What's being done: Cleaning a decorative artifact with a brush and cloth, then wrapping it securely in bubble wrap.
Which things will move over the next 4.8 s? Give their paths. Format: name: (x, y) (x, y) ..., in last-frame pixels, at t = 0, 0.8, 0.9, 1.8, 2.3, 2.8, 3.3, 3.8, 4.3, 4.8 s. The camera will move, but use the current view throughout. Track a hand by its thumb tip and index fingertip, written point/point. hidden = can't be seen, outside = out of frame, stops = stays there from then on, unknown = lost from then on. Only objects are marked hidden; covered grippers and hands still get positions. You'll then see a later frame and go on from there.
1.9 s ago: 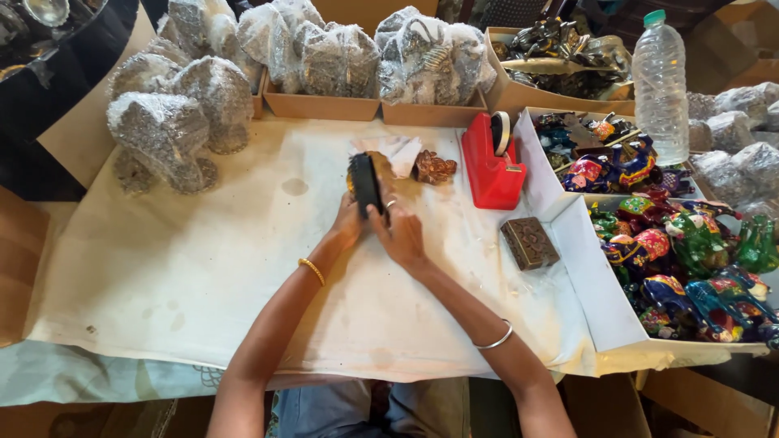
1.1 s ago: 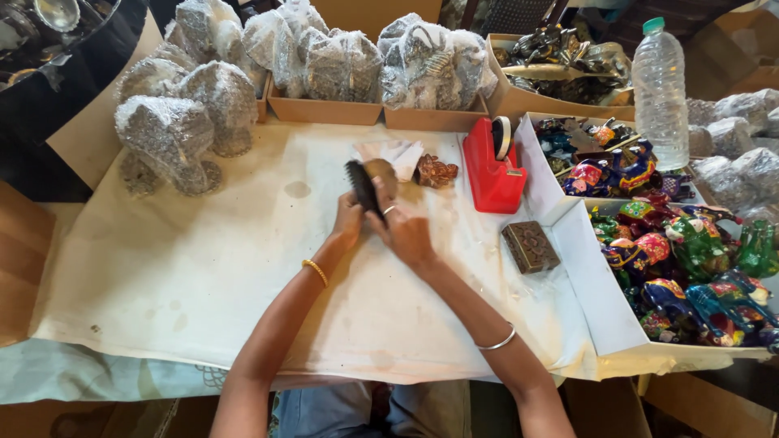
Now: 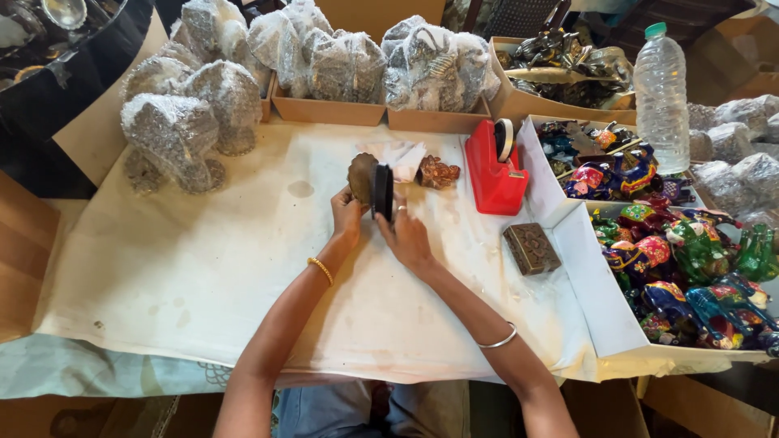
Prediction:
fan-shaped metal ornament: (363, 179) (363, 181) (363, 179) (362, 180) (364, 183) (371, 186) (359, 184) (364, 191) (368, 194) (371, 207)
black brush: (382, 192) (384, 193) (382, 190) (380, 197) (386, 188) (397, 186) (382, 194) (379, 188) (386, 184) (378, 192)
left hand: (365, 196)/(370, 187) (364, 198)/(370, 189) (364, 197)/(371, 188) (364, 192)/(370, 184) (366, 195)/(370, 191) (368, 198)/(374, 194) (365, 189)/(369, 186) (368, 197)/(377, 194) (370, 194)/(378, 191) (375, 201)/(384, 203)
right hand: (378, 215)/(395, 189) (379, 214)/(397, 189) (379, 213)/(406, 192) (374, 217)/(392, 192) (380, 208)/(397, 185) (388, 204)/(415, 180) (374, 214)/(399, 187) (374, 210)/(403, 177) (385, 205)/(408, 168) (385, 213)/(398, 174)

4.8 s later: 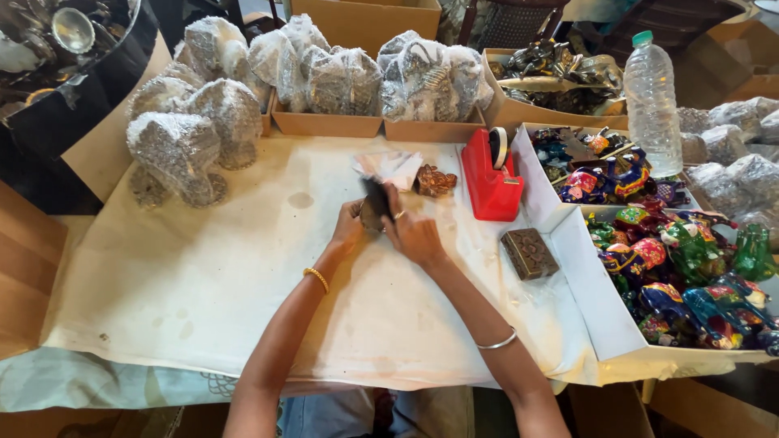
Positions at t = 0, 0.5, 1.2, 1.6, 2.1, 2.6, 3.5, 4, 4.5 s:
fan-shaped metal ornament: (370, 214) (383, 214) (392, 215) (388, 216) (383, 217) (373, 205) (376, 220) (375, 213) (369, 199)
black brush: (376, 198) (398, 198) (409, 188) (407, 197) (390, 201) (399, 204) (368, 215) (373, 204) (375, 214)
left hand: (374, 209)/(382, 210) (381, 212)/(390, 210) (388, 221)/(398, 213) (388, 220)/(397, 213) (382, 215)/(390, 213) (373, 206)/(379, 203) (369, 208)/(374, 210) (370, 215)/(380, 211) (366, 208)/(374, 208)
right hand: (384, 219)/(395, 181) (408, 213)/(415, 186) (430, 204)/(421, 174) (417, 210)/(417, 179) (402, 214)/(403, 187) (406, 218)/(412, 191) (385, 219)/(372, 203) (394, 213)/(381, 191) (380, 230)/(386, 200)

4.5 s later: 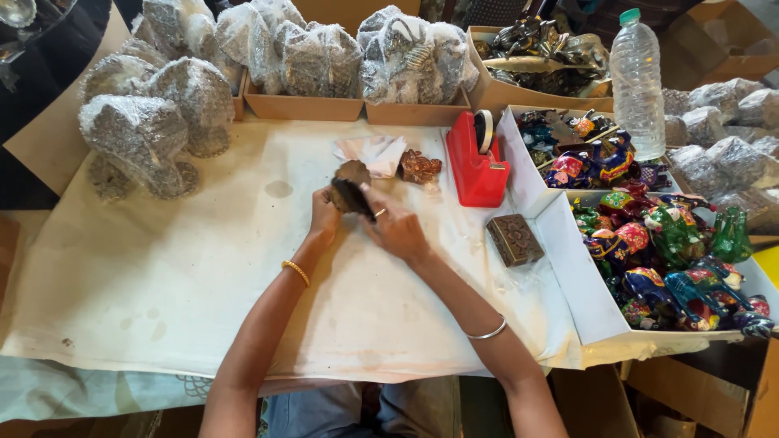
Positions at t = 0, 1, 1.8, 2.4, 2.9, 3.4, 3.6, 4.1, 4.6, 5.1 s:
fan-shaped metal ornament: (349, 183) (346, 182) (362, 194) (361, 202) (363, 203) (351, 195) (359, 191) (354, 193) (351, 195) (358, 197)
black brush: (354, 198) (353, 200) (355, 194) (375, 183) (376, 174) (368, 186) (386, 179) (374, 184) (366, 186) (377, 184)
left hand: (346, 192)/(354, 192) (345, 190)/(352, 190) (346, 201)/(353, 200) (363, 203)/(368, 200) (359, 205)/(370, 191) (354, 193)/(362, 193) (356, 193)/(363, 194) (356, 190)/(362, 196) (355, 188)/(361, 198) (361, 198)/(366, 199)
right hand: (360, 215)/(365, 184) (350, 222)/(369, 186) (356, 212)/(368, 171) (375, 202)/(393, 164) (380, 192)/(391, 156) (368, 205)/(384, 172) (384, 197)/(404, 167) (372, 202)/(392, 173) (363, 207)/(389, 185) (371, 200)/(399, 167)

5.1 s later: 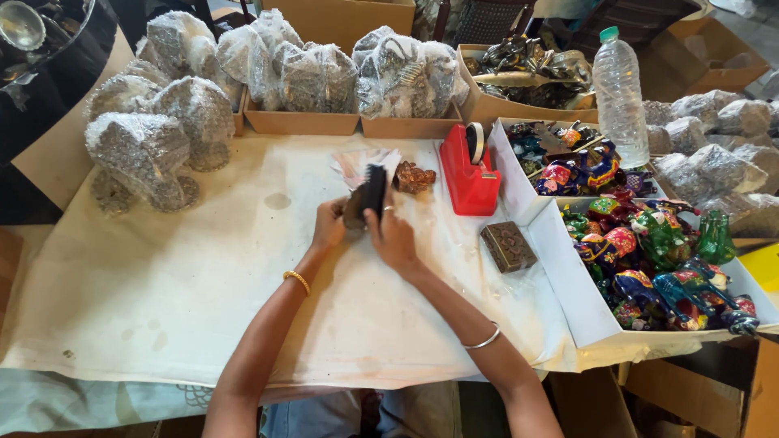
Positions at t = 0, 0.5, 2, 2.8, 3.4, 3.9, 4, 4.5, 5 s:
fan-shaped metal ornament: (355, 208) (362, 206) (346, 189) (319, 183) (345, 192) (338, 199) (343, 197) (346, 201) (372, 215)
black brush: (374, 195) (386, 183) (367, 203) (356, 211) (372, 214) (373, 226) (376, 226) (387, 229) (379, 243)
left hand: (358, 210)/(363, 210) (359, 209)/(367, 204) (344, 193)/(349, 186) (319, 185)/(325, 185) (343, 200)/(345, 204) (330, 197)/(334, 181) (337, 197)/(342, 182) (344, 206)/(345, 184) (363, 217)/(366, 202)
right hand: (367, 211)/(395, 179) (382, 201)/(408, 169) (364, 214)/(386, 192) (361, 214)/(353, 212) (374, 209)/(377, 224) (376, 220)/(387, 230) (379, 219)/(391, 229) (393, 222)/(402, 228) (395, 223)/(388, 224)

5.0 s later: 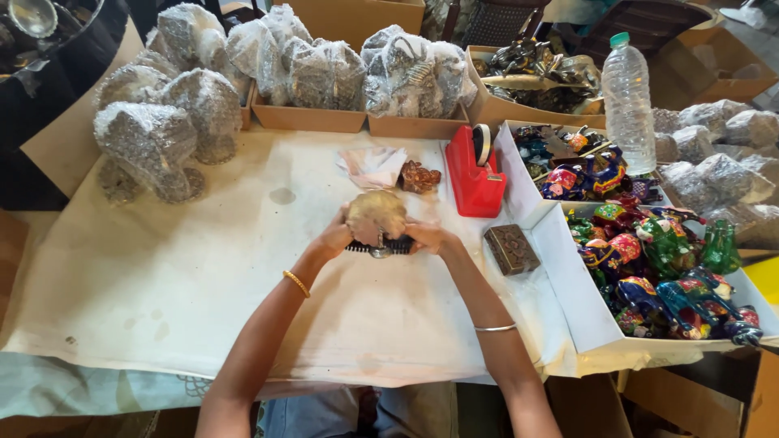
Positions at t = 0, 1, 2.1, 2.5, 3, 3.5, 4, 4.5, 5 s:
fan-shaped metal ornament: (376, 218) (342, 192) (355, 196) (340, 191) (344, 190) (350, 198) (323, 202) (338, 204) (346, 202)
black brush: (382, 246) (363, 210) (376, 217) (384, 199) (387, 196) (382, 200) (385, 184) (375, 201) (381, 200)
left hand: (367, 219)/(371, 205) (335, 205)/(339, 188) (352, 202)/(357, 206) (344, 203)/(349, 197) (345, 200)/(347, 196) (313, 175)/(354, 185) (330, 186)/(312, 184) (351, 198)/(333, 178) (351, 198)/(356, 196)
right hand: (398, 226)/(392, 227) (358, 219)/(371, 206) (380, 203)/(364, 208) (383, 200)/(374, 200) (386, 198)/(376, 197) (370, 211)/(384, 188) (378, 199)/(398, 179) (371, 214)/(391, 189) (372, 215)/(399, 186)

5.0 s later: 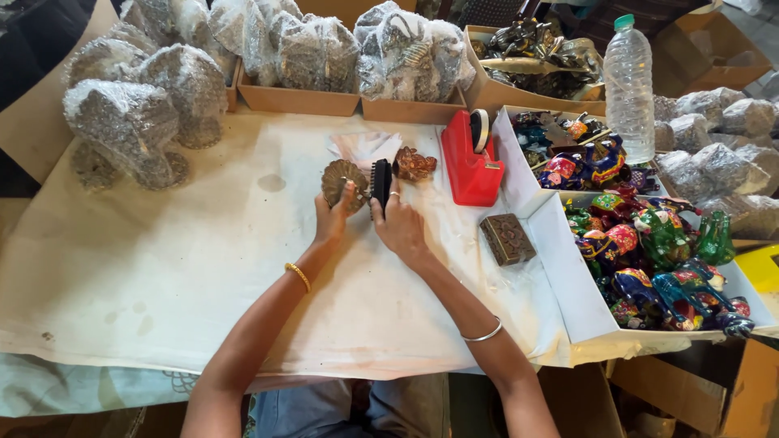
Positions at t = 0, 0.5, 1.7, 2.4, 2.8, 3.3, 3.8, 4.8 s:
fan-shaped metal ornament: (344, 186) (346, 181) (346, 179) (312, 168) (318, 177) (315, 176) (336, 176) (317, 176)
black brush: (381, 185) (380, 189) (373, 211) (360, 205) (354, 207) (350, 203) (438, 156) (368, 191)
left hand: (351, 183)/(355, 181) (351, 181)/(355, 175) (352, 184)/(354, 181) (317, 164)/(318, 158) (324, 169)/(328, 171) (318, 167)/(320, 166) (333, 169)/(334, 171) (318, 167)/(310, 165)
right hand: (372, 200)/(400, 170) (375, 201)/(398, 172) (372, 205)/(377, 217) (361, 209)/(368, 220) (349, 226)/(373, 193) (348, 222)/(371, 182) (426, 171)/(447, 154) (375, 209)/(387, 183)

